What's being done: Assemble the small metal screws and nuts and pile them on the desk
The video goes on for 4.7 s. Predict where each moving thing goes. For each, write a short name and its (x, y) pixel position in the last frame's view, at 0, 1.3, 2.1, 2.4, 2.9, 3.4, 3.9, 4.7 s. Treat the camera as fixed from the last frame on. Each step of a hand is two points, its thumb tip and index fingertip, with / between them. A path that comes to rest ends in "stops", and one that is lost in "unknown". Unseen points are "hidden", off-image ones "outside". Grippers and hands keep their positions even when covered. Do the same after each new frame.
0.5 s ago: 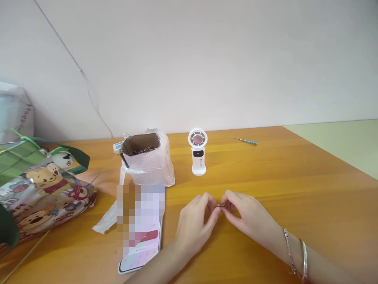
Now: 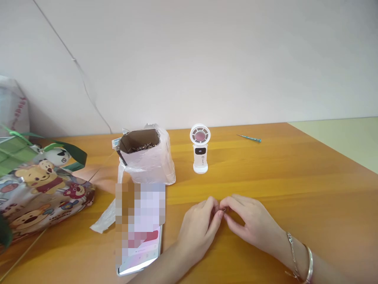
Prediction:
small metal screw and nut assembly: (225, 210) (227, 219) (222, 211) (223, 214) (221, 215) (221, 213) (222, 210) (223, 211)
left hand: (218, 211)/(217, 220) (219, 218)/(221, 229) (220, 213)/(222, 216) (221, 216)/(224, 214) (220, 217)/(224, 219) (222, 216)/(225, 216) (221, 213)/(225, 208) (223, 214)/(225, 209)
right hand: (228, 213)/(224, 215) (230, 220)/(229, 224) (233, 207)/(233, 211) (235, 205)/(232, 210) (229, 219)/(229, 218) (227, 215)/(231, 219) (232, 214)/(231, 216) (233, 212)/(234, 213)

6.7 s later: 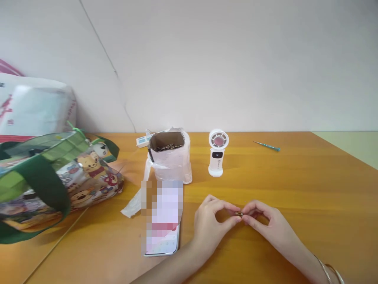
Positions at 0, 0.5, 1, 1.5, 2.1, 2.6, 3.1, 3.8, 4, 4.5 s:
small metal screw and nut assembly: (239, 214) (257, 194) (259, 193) (261, 192) (264, 191) stops
small metal screw and nut assembly: hidden hidden hidden hidden (243, 215) (244, 222) (242, 223) (239, 222) (239, 221) (242, 222)
left hand: (241, 218)/(241, 214) (184, 165)/(194, 162) (168, 146)/(172, 147) (167, 141)/(169, 143) (240, 221)/(241, 218) (239, 222)/(240, 223) (238, 222)/(238, 230) stops
right hand: (242, 216)/(243, 219) (261, 198)/(264, 199) unknown

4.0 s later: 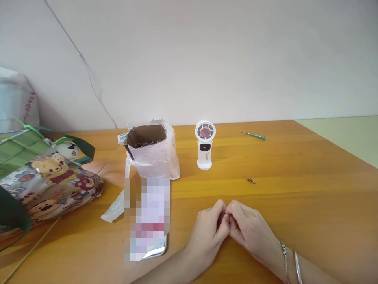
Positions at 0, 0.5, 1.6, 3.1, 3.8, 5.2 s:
small metal screw and nut assembly: (227, 214) (230, 214) (222, 203) (229, 210) (228, 211) (242, 190)
left hand: (227, 216)/(222, 225) (226, 215)/(225, 224) (223, 205)/(226, 208) (227, 212)/(231, 217) (229, 214)/(230, 215) (143, 139)/(154, 141)
right hand: (231, 217)/(232, 227) (232, 217)/(232, 218) (237, 199)/(235, 200) (233, 212)/(228, 211) (233, 211)/(230, 214) (246, 193)/(248, 192)

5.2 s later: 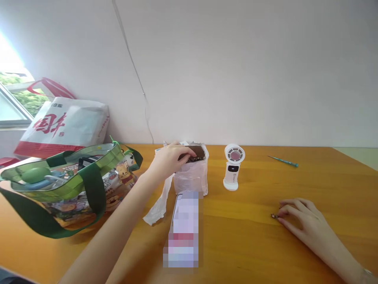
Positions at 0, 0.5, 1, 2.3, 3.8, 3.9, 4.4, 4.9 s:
small metal screw and nut assembly: hidden hidden hidden (263, 234) (262, 237) (262, 238) (260, 241) (260, 238)
left hand: (188, 155)/(194, 157) (191, 159)/(198, 162) (189, 159)/(193, 163) (259, 235)/(261, 239) (258, 238)/(260, 244) (258, 240)/(260, 245) (259, 243)/(259, 250) (259, 240)/(258, 243)
right hand: (278, 220)/(280, 220) (284, 214)/(282, 213) (284, 216)/(283, 218) (262, 237)/(263, 238) (265, 244)/(261, 239) (265, 244)/(261, 240) (269, 250)/(265, 251) (264, 243)/(261, 242)

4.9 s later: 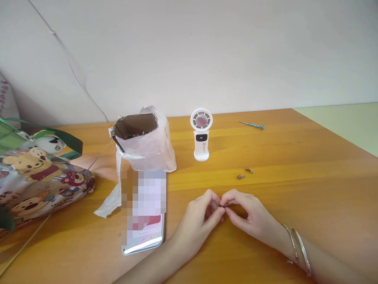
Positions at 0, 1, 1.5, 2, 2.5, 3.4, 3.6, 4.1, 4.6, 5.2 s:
small metal screw and nut assembly: (224, 207) (221, 204) (219, 201) (218, 199) (221, 200) (225, 205) (225, 207) (226, 210) (227, 214) (227, 208)
left hand: (223, 209)/(222, 212) (219, 208)/(218, 209) (217, 203)/(217, 204) (219, 202)/(214, 203) (220, 203)/(215, 204) (226, 205)/(218, 208) (226, 205)/(219, 209) (226, 208)/(220, 215) (230, 213)/(219, 219) (227, 208)/(219, 213)
right hand: (228, 210)/(224, 210) (228, 209)/(225, 208) (230, 199)/(231, 197) (229, 197)/(232, 197) (226, 204)/(231, 200) (224, 210)/(230, 209) (225, 211)/(229, 213) (227, 214)/(228, 220) (226, 217)/(231, 223) (225, 214)/(226, 214)

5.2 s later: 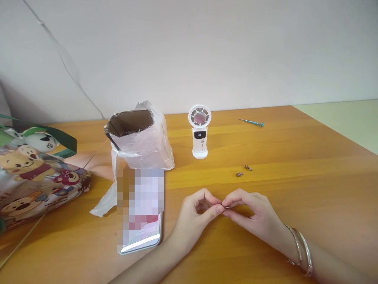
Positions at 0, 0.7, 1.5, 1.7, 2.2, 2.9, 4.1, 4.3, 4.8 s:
small metal screw and nut assembly: (226, 207) (226, 210) (241, 173) (242, 169) (238, 171) stops
left hand: (225, 207)/(217, 212) (225, 208)/(218, 215) (209, 197)/(218, 197) (207, 200)/(220, 205) (105, 116)/(125, 120) (138, 132)/(146, 135) (231, 200)/(222, 199) (229, 201)/(218, 201) (229, 207)/(226, 204)
right hand: (223, 213)/(224, 213) (222, 212)/(228, 215) (247, 175)/(245, 177) (248, 168)/(251, 171) (244, 173)/(246, 174) (253, 169)/(252, 169) (230, 202)/(228, 196) (227, 207)/(227, 201) (229, 206)/(229, 210)

